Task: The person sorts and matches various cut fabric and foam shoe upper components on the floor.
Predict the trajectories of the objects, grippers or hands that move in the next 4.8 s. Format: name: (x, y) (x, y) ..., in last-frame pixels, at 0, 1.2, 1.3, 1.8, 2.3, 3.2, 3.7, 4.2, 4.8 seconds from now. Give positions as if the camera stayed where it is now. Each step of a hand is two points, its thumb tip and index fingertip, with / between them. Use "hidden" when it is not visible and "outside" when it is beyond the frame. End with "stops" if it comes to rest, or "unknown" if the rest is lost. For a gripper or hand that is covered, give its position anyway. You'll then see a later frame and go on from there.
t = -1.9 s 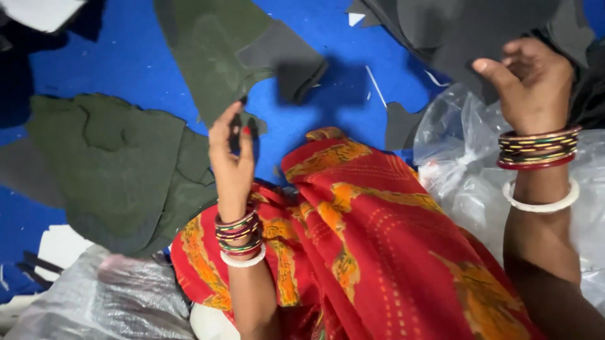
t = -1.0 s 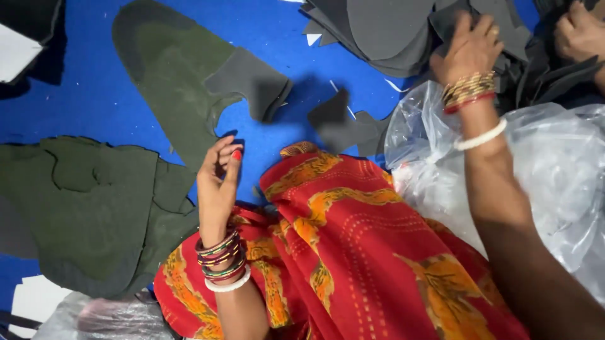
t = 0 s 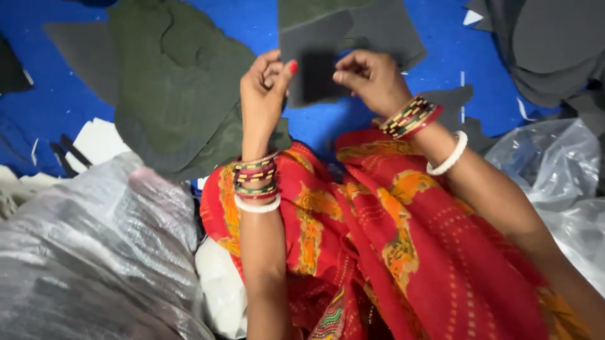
grey foam heel piece: (314, 59) (299, 61) (300, 61) (299, 59) (308, 50) (285, 66) stops
olive green shoe upper: (175, 80) (175, 80) (175, 80) (175, 80) (175, 80) (190, 80) (172, 77) (163, 77) (223, 78)
left hand: (293, 66)/(290, 53) (277, 66)/(276, 52) (277, 65)/(276, 52) (277, 63)/(275, 53) (295, 54)/(275, 15) (156, 118)/(136, 128) (141, 110)/(139, 109) (187, 117)/(166, 90) (140, 156)/(122, 143)
right hand: (338, 76)/(339, 70) (327, 75)/(326, 66) (328, 75)/(327, 65) (328, 72)/(327, 65) (329, 78)/(333, 71) (319, 60)/(325, 10) (233, 144)/(212, 101) (207, 143)/(183, 87) unknown

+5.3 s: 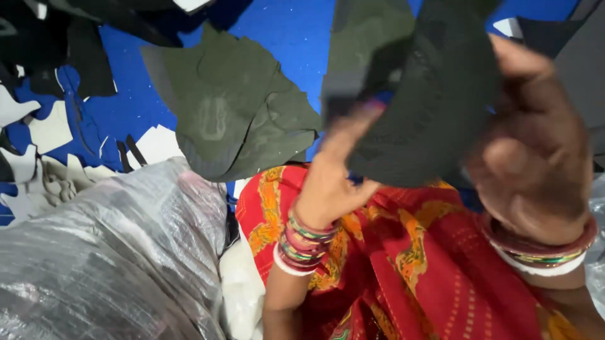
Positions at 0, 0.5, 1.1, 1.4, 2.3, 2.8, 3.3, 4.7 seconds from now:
grey foam heel piece: (455, 148) (455, 148) (455, 148) (455, 148) (435, 106) (415, 76) (407, 79) (400, 82)
olive green shoe upper: (430, 104) (371, 104) (362, 59) (357, 64) stops
left hand: (380, 172)/(346, 110) (318, 102)/(330, 90) (337, 81)/(318, 57) (316, 85)/(295, 57) (422, 121)/(412, 113) (400, 121)/(385, 95) (397, 117)/(384, 88) (398, 118)/(396, 96)
right hand: (506, 140)/(496, 42) (434, 91)/(416, 71) (404, 59)/(413, 44) (457, 93)/(459, 89) (471, 110)/(488, 81) (442, 86)/(449, 70) (431, 86)/(436, 72) (413, 92)/(418, 67)

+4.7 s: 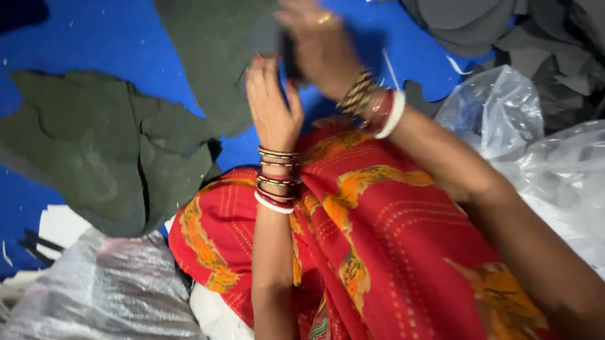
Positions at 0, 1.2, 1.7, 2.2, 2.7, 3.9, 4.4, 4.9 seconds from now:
grey foam heel piece: (274, 40) (302, 31) stops
bunch of grey foam pieces: hidden (590, 20) outside (423, 4) stops
grey foam heel piece: hidden hidden hidden hidden outside (144, 168) (183, 134) (188, 129)
left hand: (293, 82)/(278, 59) (273, 129)/(271, 93) (266, 128)/(266, 98) (264, 129)/(266, 102) (261, 128)/(263, 104) (198, 115)/(194, 107) (202, 111)/(196, 106) (206, 113)/(202, 109)
right hand: (295, 43)/(284, 13) (508, 74)/(561, 9) outside (409, 54)/outside outside (257, 91)/(251, 82) stops

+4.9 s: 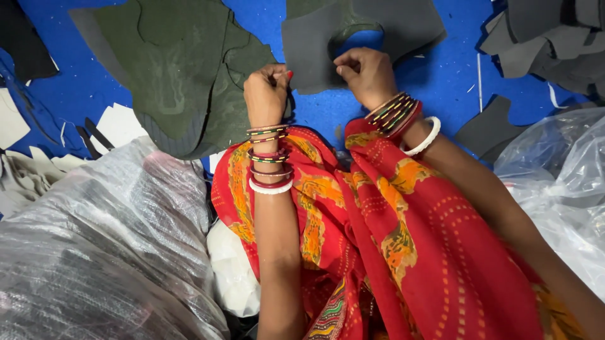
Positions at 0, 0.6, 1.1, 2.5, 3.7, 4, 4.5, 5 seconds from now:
grey foam heel piece: (310, 49) (296, 37) (294, 77) (294, 77) hidden hidden hidden hidden
olive green shoe upper: (170, 74) (170, 74) (170, 74) outside (384, 3) (345, 48) (328, 62) outside
left hand: (286, 72)/(283, 68) (327, 46)/(319, 9) (254, 59)/(219, 25) (235, 96)/(159, 29) (322, 157)/(251, 90) (305, 120)/(302, 89) (282, 76)/(263, 38) (308, 35)/outside
right hand: (338, 68)/(337, 62) (339, 69)/(344, 68) (341, 59)/(346, 13) (273, 10)/outside (345, 115)/(315, 79) (383, 43)/outside (387, 54)/(380, 41) (388, 6)/outside

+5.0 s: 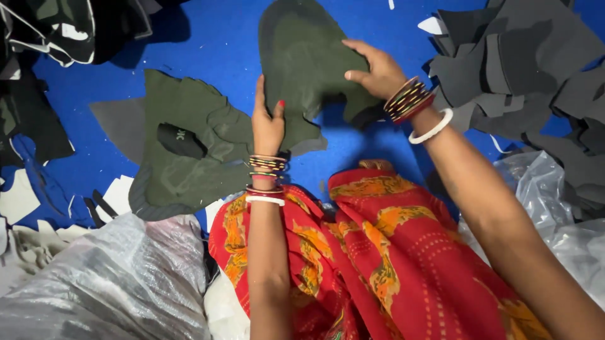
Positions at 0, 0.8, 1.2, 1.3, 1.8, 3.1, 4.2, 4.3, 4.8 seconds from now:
olive green shoe upper: (307, 71) (270, 80) stops
grey foam heel piece: hidden hidden (543, 28) (537, 35) (352, 78) (351, 87) (356, 78) stops
grey foam heel piece: hidden hidden hidden hidden hidden hidden (503, 73) (502, 69) (320, 81)
left hand: (281, 101)/(260, 74) (293, 119)/(281, 98) (287, 125)/(281, 110) (301, 128)/(295, 115) (348, 127)/(331, 108) (351, 126)/(344, 115) (353, 143)/(347, 115) (351, 143)/(346, 115) (270, 138)/(269, 120)
right hand: (346, 75)/(345, 37) (472, 41)/(476, 34) (567, 41)/(569, 25) (583, 46)/(579, 23) (379, 93)/(381, 62) (376, 91)/(376, 76) (396, 110)/(406, 79) (445, 81)/(471, 41) (363, 91)/(374, 86)

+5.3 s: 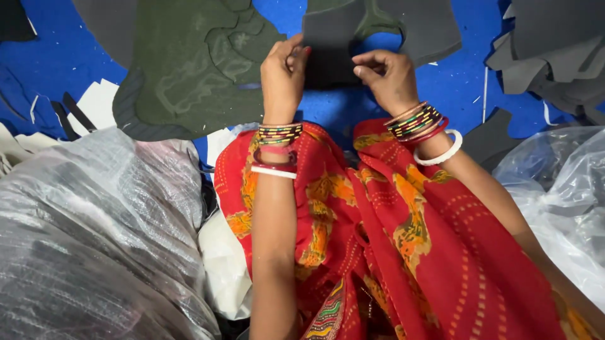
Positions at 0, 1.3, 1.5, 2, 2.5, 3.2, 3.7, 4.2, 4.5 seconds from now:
grey foam heel piece: (331, 45) (342, 46) (312, 47) (327, 42) (327, 42) (327, 42) (327, 42) (327, 42) hidden
olive green shoe upper: (180, 71) (180, 71) (180, 71) (188, 52) (228, 28) (230, 48) (223, 46) (230, 32) (249, 26)
left hand: (304, 50)/(300, 36) (325, 46)/(314, 12) (356, 43)/outside (174, 60)/(123, 67) (240, 65)/(195, 18) (208, 79)/(185, 48) (212, 80)/(192, 59) (220, 75)/(199, 59) (236, 74)/(218, 61)
right hand: (357, 69)/(355, 61) (354, 76)/(361, 73) (354, 79)/(358, 76) (353, 78)/(354, 73) (238, 114)/(226, 78) (325, 116)/(334, 92) (314, 125)/(338, 107) (358, 112)/(373, 103) (344, 107)/(356, 99)

